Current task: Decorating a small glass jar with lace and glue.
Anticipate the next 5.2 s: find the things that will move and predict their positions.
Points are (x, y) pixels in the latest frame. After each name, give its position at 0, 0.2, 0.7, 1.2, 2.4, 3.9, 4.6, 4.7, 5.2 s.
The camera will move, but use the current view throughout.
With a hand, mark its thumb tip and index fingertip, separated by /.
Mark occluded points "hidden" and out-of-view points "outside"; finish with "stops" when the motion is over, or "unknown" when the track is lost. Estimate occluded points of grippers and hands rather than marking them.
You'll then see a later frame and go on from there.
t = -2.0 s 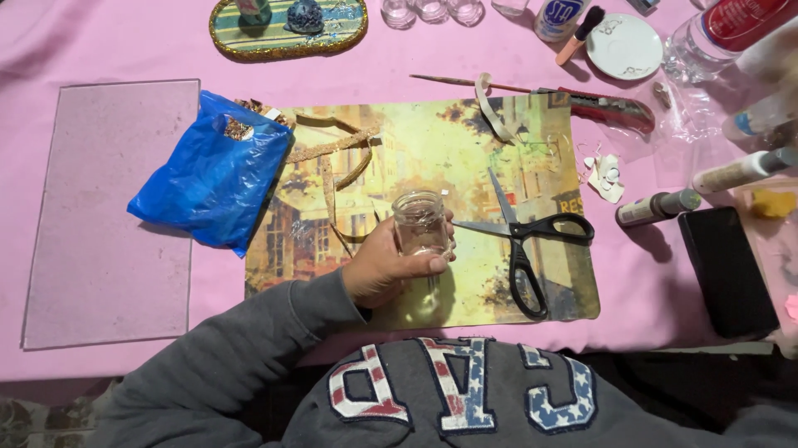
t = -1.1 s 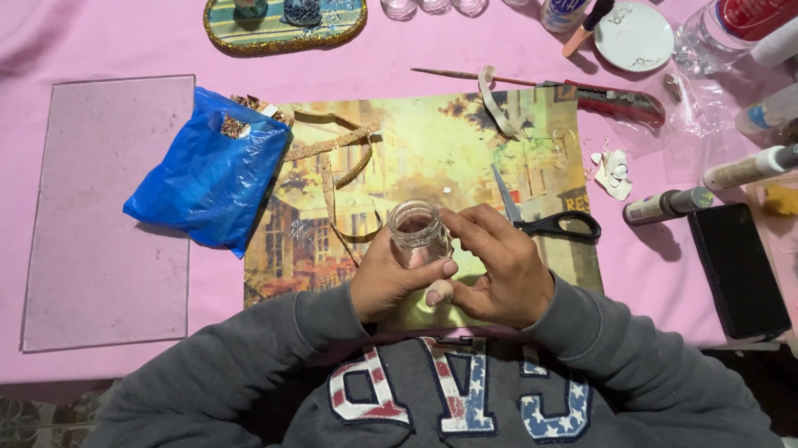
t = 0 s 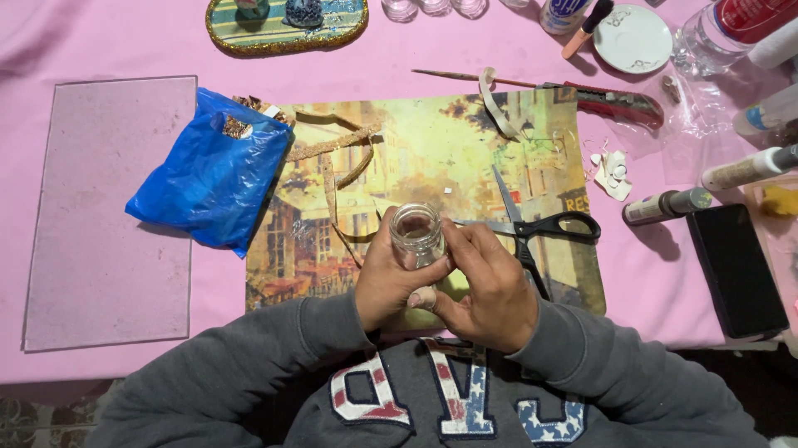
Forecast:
small clear glass jar: (418, 238) (418, 237) (416, 235) (407, 225) (265, 179) (386, 193) (407, 195) (405, 195) (415, 205)
gold glitter ribbon strip with white backing: (337, 227) (337, 227) (337, 227) (337, 227) (337, 227) (481, 269) (490, 148) (483, 130) (460, 169)
left hand: (456, 263)/(429, 227) (457, 263)/(428, 228) (456, 259)/(424, 223) (445, 244)/(416, 215) (314, 197)/(308, 159) (425, 233)/(404, 175) (402, 208)/(425, 177) (399, 205)/(421, 175) (411, 212)/(429, 190)
right hand: (415, 294)/(442, 225) (413, 294)/(442, 222) (414, 296)/(444, 225) (419, 319)/(422, 259) (393, 239)/(367, 165) (513, 227)/(492, 131) (524, 119)/(505, 50) (516, 126)/(499, 62) (481, 164)/(469, 129)

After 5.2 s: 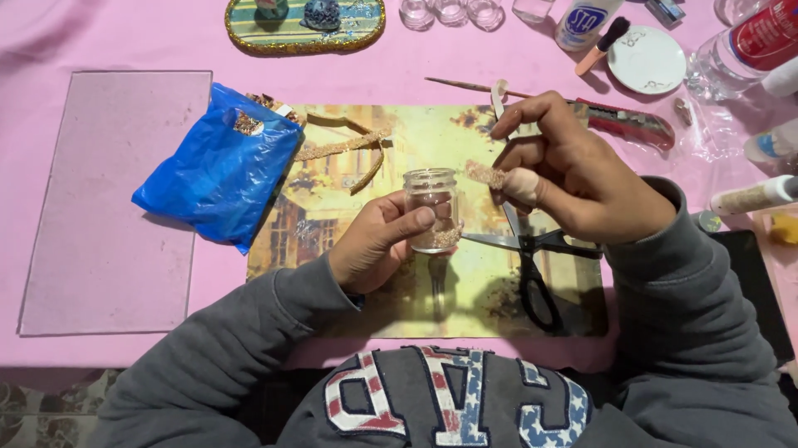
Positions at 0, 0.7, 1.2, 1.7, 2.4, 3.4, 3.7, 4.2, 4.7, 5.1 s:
small clear glass jar: (433, 212) (432, 215) (433, 218) (429, 219) (422, 220) (422, 222) (421, 222) (427, 229) (428, 232) (431, 244)
gold glitter ribbon strip with white backing: (496, 182) (463, 206) (454, 204) (446, 204) (444, 205) (447, 210) (455, 209) (456, 214) (456, 216) (463, 227)
left hand: (430, 219)/(446, 197) (441, 222)/(448, 203) (442, 225)/(447, 206) (436, 214)/(444, 203) (433, 208)/(441, 201) (431, 208)/(442, 206) (431, 207)/(433, 213) (431, 218)/(444, 218) (429, 220)/(449, 223) (431, 235)/(462, 231)
right hand: (509, 177)/(499, 140) (477, 203)/(468, 174) (463, 203)/(464, 172) (451, 204)/(457, 175) (450, 208)/(468, 185) (452, 215)/(483, 196) (473, 210)/(485, 193) (468, 208)/(495, 186) (469, 207)/(495, 183) (471, 219)/(498, 182)

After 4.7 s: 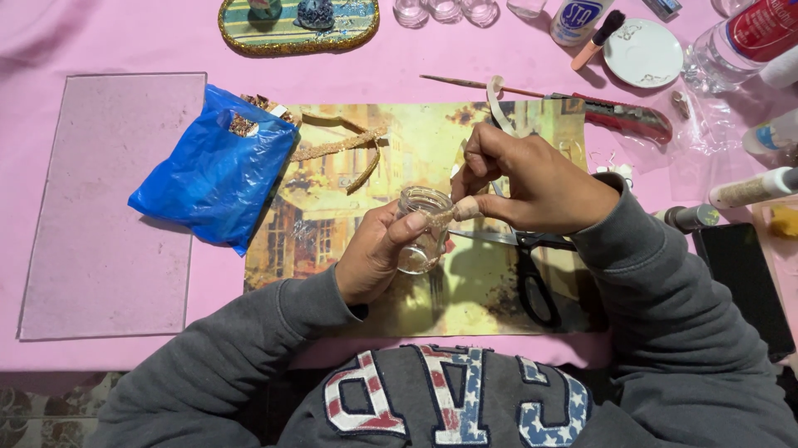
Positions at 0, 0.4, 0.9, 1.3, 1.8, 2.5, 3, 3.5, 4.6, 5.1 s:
small clear glass jar: (421, 230) (424, 243) (432, 262) (438, 265) (445, 265) (440, 255) (430, 249) (434, 248) (394, 202) (390, 199)
gold glitter ribbon strip with white backing: (449, 214) (455, 224) (446, 216) (439, 207) (424, 210) (418, 205) (415, 204) (423, 226) (420, 232) (419, 225)
left hand: (422, 218)/(443, 220) (423, 234)/(456, 228) (425, 263)/(463, 251) (434, 269)/(461, 259) (461, 279)/(454, 276) (474, 272)/(455, 245) (466, 261)/(447, 219) (457, 257)/(442, 226) (410, 223)/(384, 163) (418, 220)/(370, 159)
right hand: (462, 204)/(487, 179) (463, 216)/(489, 178) (452, 226)/(475, 194) (455, 226)/(480, 196) (464, 216)/(484, 191) (435, 218)/(464, 188) (435, 204)/(456, 183) (439, 213)/(451, 186) (431, 250)/(455, 219) (424, 231)/(471, 202)

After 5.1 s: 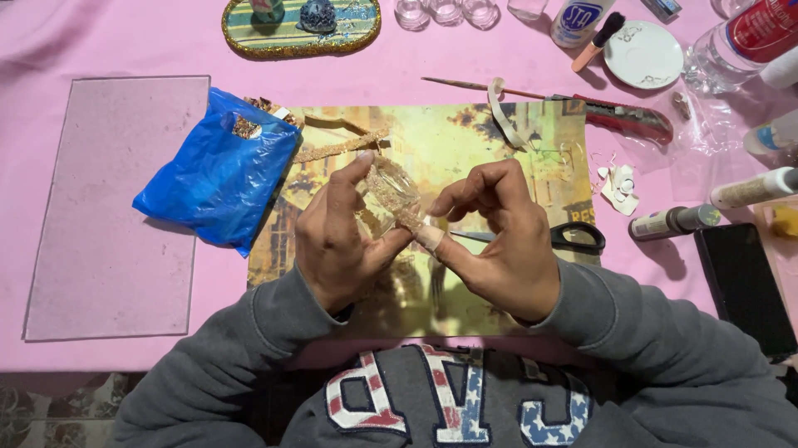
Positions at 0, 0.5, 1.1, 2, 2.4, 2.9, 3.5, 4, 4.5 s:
small clear glass jar: (388, 199) (394, 208) (396, 216) (399, 221) (398, 221) (399, 225) (401, 221) (398, 216) (404, 205)
gold glitter ribbon strip with white backing: (416, 225) (379, 263) (375, 276) (350, 225) (338, 206) (324, 198) (326, 195) (317, 204) (350, 217)
left hand: (416, 220)/(367, 160) (401, 226)/(382, 171) (407, 241)/(379, 174) (396, 209)/(396, 181) (389, 200)/(389, 187) (392, 210)/(400, 176) (391, 205)/(398, 171) (396, 212)/(396, 168) (404, 216)/(381, 158)
right hand: (421, 231)/(467, 202) (445, 193)/(478, 164) (432, 213)/(430, 178) (438, 195)/(479, 162) (436, 199)/(473, 170) (431, 196)/(462, 153) (428, 205)/(452, 140) (512, 150)/(566, 124) (455, 201)/(417, 146)

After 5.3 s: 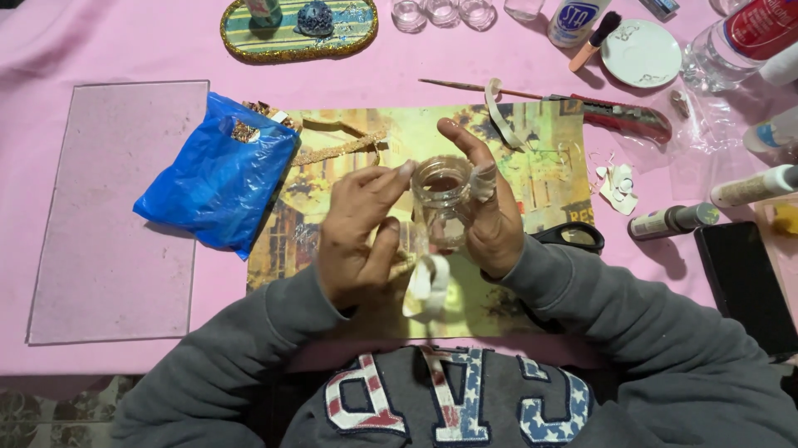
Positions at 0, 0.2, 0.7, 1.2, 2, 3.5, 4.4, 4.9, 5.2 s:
small clear glass jar: (443, 203) (437, 208) (429, 214) (422, 219) (419, 218) (420, 228) (429, 270) (430, 285) (425, 284)
gold glitter ribbon strip with white backing: (421, 243) (427, 253) (443, 244) (444, 250) (444, 225) (451, 241) (463, 265) (463, 281) (468, 286)
black-handled scissors: (539, 239) (539, 239) (539, 239) (539, 239) (539, 239) (539, 239) (532, 266) (527, 257) (531, 257)
left hand: (398, 223)/(410, 167) (412, 224)/(403, 176) (411, 227)/(411, 205) (427, 254)/(416, 223) (430, 234)/(416, 216) (429, 247)/(419, 225) (436, 277)/(406, 217) (442, 296)/(406, 240) (446, 302)/(413, 258)
right hand: (497, 177)/(448, 128) (493, 174)/(444, 127) (468, 181)/(424, 136) (471, 238)/(411, 159) (442, 203)/(414, 147) (439, 237)/(422, 162) (528, 249)/(527, 227) (549, 275)/(551, 231) (547, 291)/(560, 244)

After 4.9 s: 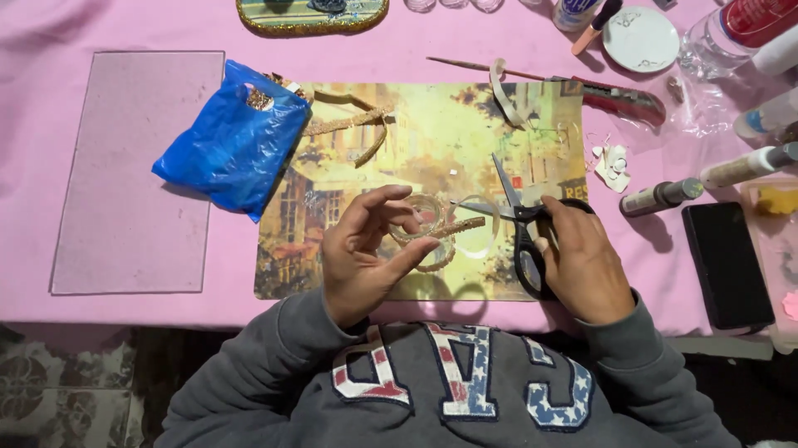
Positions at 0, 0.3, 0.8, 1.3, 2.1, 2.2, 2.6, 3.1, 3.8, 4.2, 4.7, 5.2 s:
small clear glass jar: (425, 231) (421, 228) (426, 232) (426, 220) (444, 231) (445, 232) (449, 237) (434, 218) (441, 226) (452, 236) stops
gold glitter ribbon strip with white backing: (458, 228) (462, 231) (465, 233) (459, 207) (479, 220) (479, 218) (483, 221) (466, 198) (472, 212) (488, 220) stops
black-handled scissors: (520, 215) (525, 220) (544, 226) (525, 298) (489, 250) (484, 249) (483, 250) (500, 288) (496, 270) (487, 253) stops
left hand: (436, 243)/(403, 185) (439, 247)/(410, 200) (440, 252)/(409, 200) (434, 232)/(401, 181) (456, 230)/(425, 182) (458, 230)/(428, 181) (460, 230)/(433, 181) (442, 214)/(409, 168) (451, 223)/(419, 176) (462, 230)/(436, 182) (464, 227)/(439, 183) (470, 233)/(444, 188)
right hand: (541, 242)/(544, 197) (538, 260)/(553, 213) (566, 267)/(575, 221) (508, 350)/(519, 287) (494, 270)/(505, 244) (487, 277)/(506, 245) (461, 303)/(479, 247) (482, 335)/(494, 277) (478, 309)/(494, 263) (465, 305)/(483, 253) (458, 293)/(475, 249) (460, 290)/(482, 250)

